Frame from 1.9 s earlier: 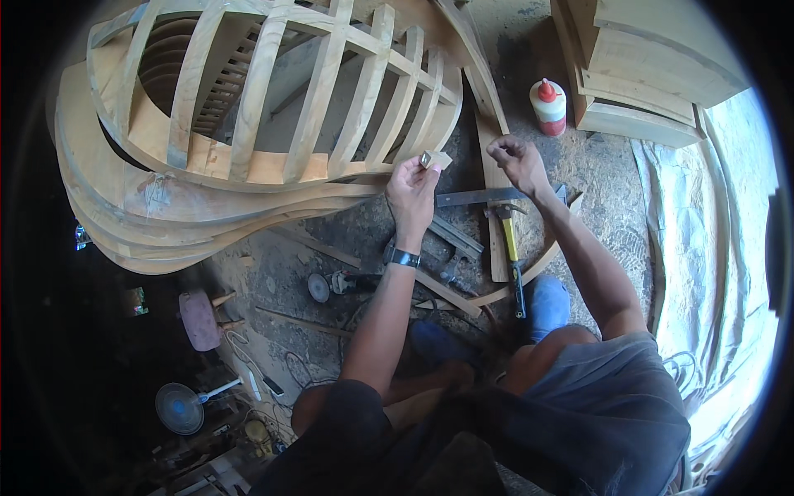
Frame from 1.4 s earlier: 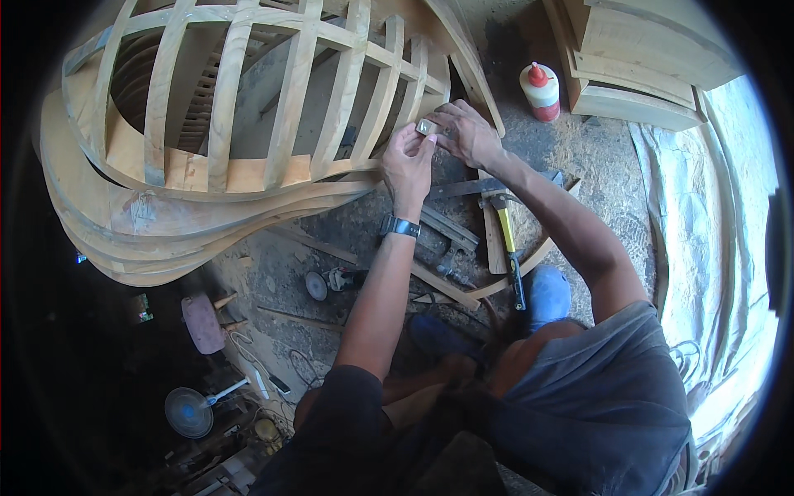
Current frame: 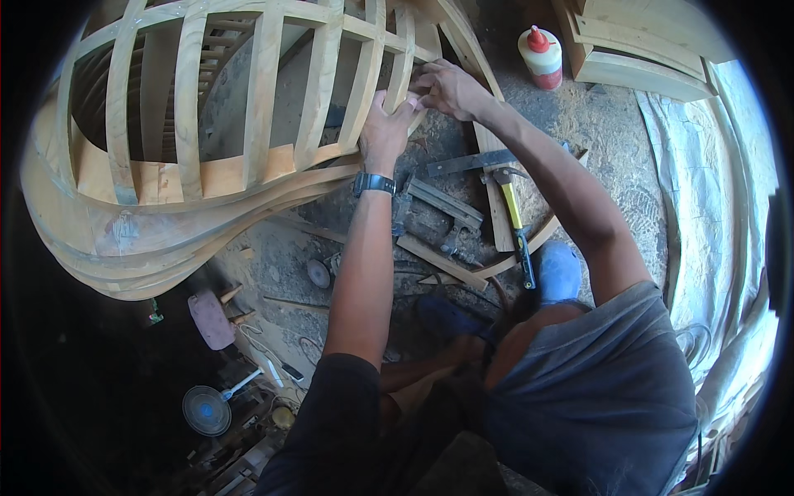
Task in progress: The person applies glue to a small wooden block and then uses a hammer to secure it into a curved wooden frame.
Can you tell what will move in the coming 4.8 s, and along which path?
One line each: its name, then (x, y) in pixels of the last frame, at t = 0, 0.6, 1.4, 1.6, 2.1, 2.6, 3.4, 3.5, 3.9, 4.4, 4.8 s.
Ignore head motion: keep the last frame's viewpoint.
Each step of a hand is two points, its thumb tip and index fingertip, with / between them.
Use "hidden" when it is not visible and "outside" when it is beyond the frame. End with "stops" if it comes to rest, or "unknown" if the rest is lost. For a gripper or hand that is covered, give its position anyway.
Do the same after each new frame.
right hand: (417, 98)/(411, 82) (419, 110)/(411, 88) (418, 106)/(414, 92) (422, 104)/(417, 92) (438, 91)/(424, 77) (414, 108)/(412, 85) (424, 101)/(407, 85) (425, 99)/(407, 86) (424, 102)/(408, 91) (426, 99)/(407, 89) (415, 101)/(404, 90)

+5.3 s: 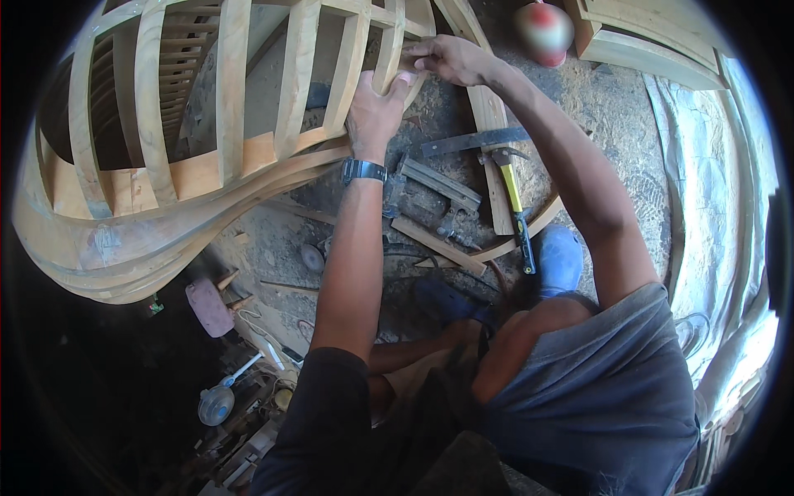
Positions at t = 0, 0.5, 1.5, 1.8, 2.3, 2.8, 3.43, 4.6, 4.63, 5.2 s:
claw hammer with yellow and black handle: (515, 198) (515, 198) (515, 198) (517, 196) (482, 86) (459, 72) (463, 70) (467, 87) (460, 89) (404, 75)
left hand: (406, 76)/(387, 80) (406, 74)/(387, 82) (399, 84)/(385, 77) (394, 85)/(388, 75) (404, 81)/(388, 75) (406, 84)/(380, 83) (407, 83)/(382, 83) (405, 85)/(389, 76) (405, 86)/(389, 76) (374, 53)/(373, 46)
right hand: (417, 66)/(398, 56) (408, 89)/(402, 68) (490, 159)/(502, 150) (512, 204)/(521, 180) (490, 94)/(482, 69) (463, 79)/(453, 55) (469, 73)/(456, 52) (478, 92)/(474, 77) (478, 90)/(475, 76) (440, 53)/(445, 45)

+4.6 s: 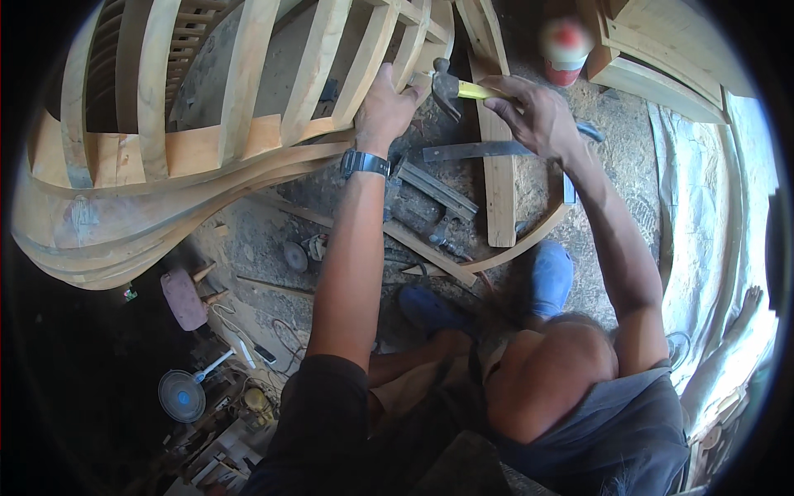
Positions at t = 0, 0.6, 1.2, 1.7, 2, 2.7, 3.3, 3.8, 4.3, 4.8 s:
claw hammer with yellow and black handle: (489, 95) (448, 68) (462, 72) (459, 73) (446, 64) (491, 137) (491, 138) (460, 140) (417, 134) (417, 137)
left hand: (416, 87)/(400, 76) (392, 49)/(389, 43) (395, 64)/(401, 69) (396, 64)/(397, 70) (397, 65)/(398, 71) (420, 75)/(394, 72) (390, 49)/(382, 47) (387, 124)/(409, 132) (334, 90)/(373, 65) (333, 72)/(375, 53)
right hand: (493, 99)/(491, 86) (461, 58)/(468, 51) (471, 57)/(472, 50) (472, 56)/(472, 48) (460, 54)/(466, 37) (490, 130)/(489, 134) (489, 115)/(485, 122) (470, 123)/(472, 106) (434, 114)/(438, 96) (432, 113)/(439, 99)

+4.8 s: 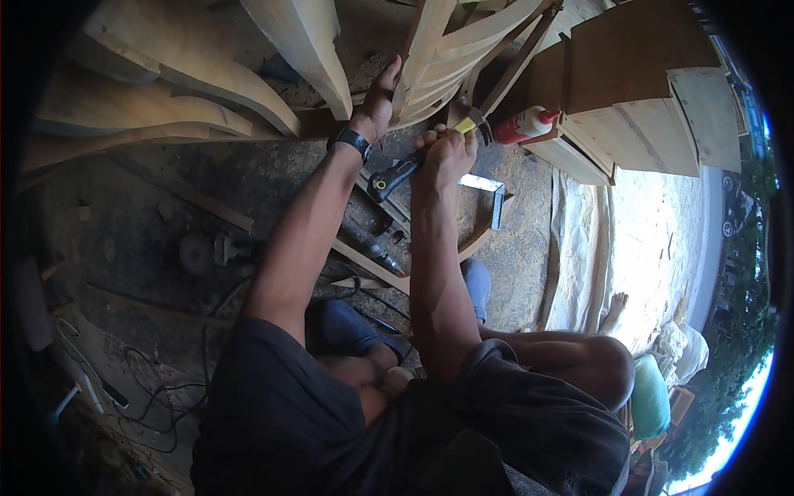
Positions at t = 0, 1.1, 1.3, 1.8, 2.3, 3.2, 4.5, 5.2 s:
small wooden block: hidden hidden hidden hidden hidden (448, 101) (429, 101) (428, 101)
claw hammer with yellow and black handle: (443, 143) (435, 148) (430, 146) (459, 151) (442, 148) (477, 130) (463, 125) (459, 130)
right hand: (450, 130)/(459, 122) (446, 131)/(458, 118) (454, 137)/(467, 127) (470, 138)/(479, 129) (449, 136)/(454, 124) (479, 122)/(476, 103) (463, 121)/(459, 101) (462, 124)/(456, 105)

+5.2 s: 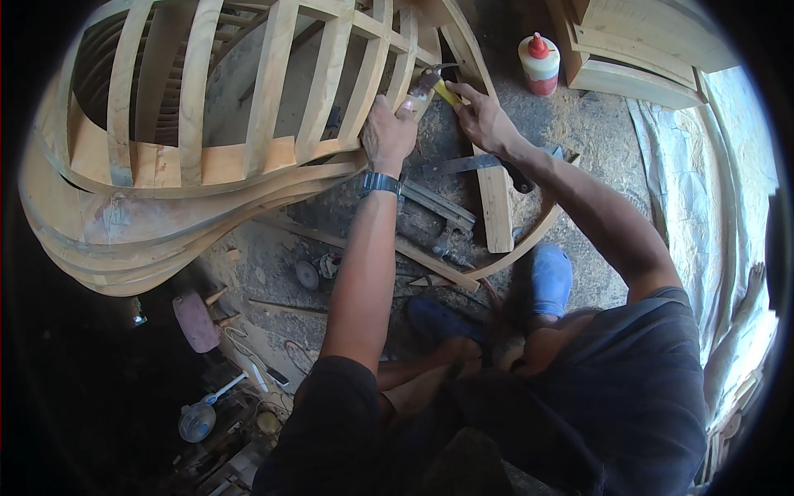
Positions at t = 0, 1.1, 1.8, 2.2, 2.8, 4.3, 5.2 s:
claw hammer with yellow and black handle: (465, 113) (467, 103) (470, 101) (499, 116) (513, 129) (481, 141) (481, 141)
left hand: (409, 103)/(389, 108) (409, 104)/(388, 108) (410, 109)/(390, 105) (412, 115)/(387, 91) (414, 113)/(391, 86) (423, 260)/(427, 250) (338, 255)/(337, 239)
right hand: (461, 106)/(451, 88) (460, 96)/(455, 75) (460, 91)/(452, 68) (488, 116)/(494, 114) (509, 129)/(515, 124) (436, 95)/(440, 81) (405, 103)/(400, 111)

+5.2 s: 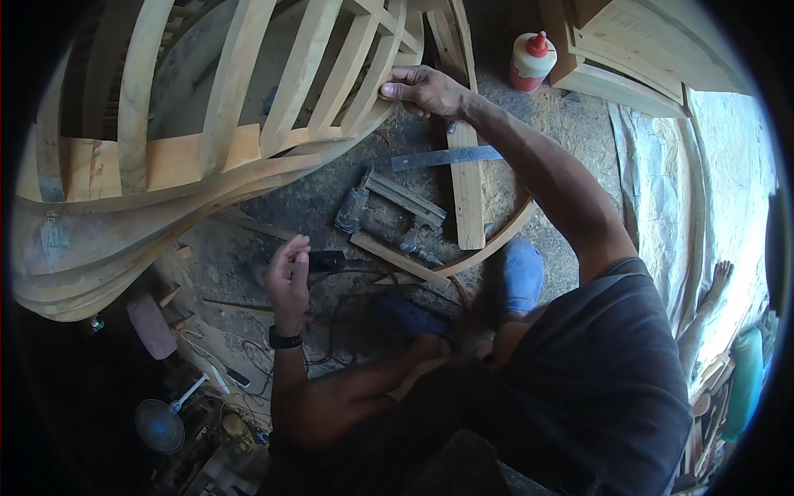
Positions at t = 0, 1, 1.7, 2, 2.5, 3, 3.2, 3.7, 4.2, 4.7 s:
small wooden block: (390, 92) (388, 92) (392, 91) (394, 93) (411, 121) (409, 64) (410, 66) (407, 64) (415, 70) (418, 63)
left hand: (301, 255)/(299, 237) (81, 238)/(55, 249) (89, 233)/(62, 251) (84, 229)/(64, 238) (85, 229)/(65, 234) (85, 224)/(63, 238) (85, 227)/(64, 238) (86, 229)/(63, 245) (89, 225)/(63, 240) (89, 223)/(66, 238)
right hand: (381, 87)/(373, 96) (384, 87)/(368, 93) (394, 71)/(385, 73) (404, 96)/(409, 79) (421, 132)/(403, 112) (426, 71)/(412, 64) (425, 69)/(402, 61) (412, 77)/(403, 59) (418, 80)/(410, 60) (419, 73)/(414, 51)

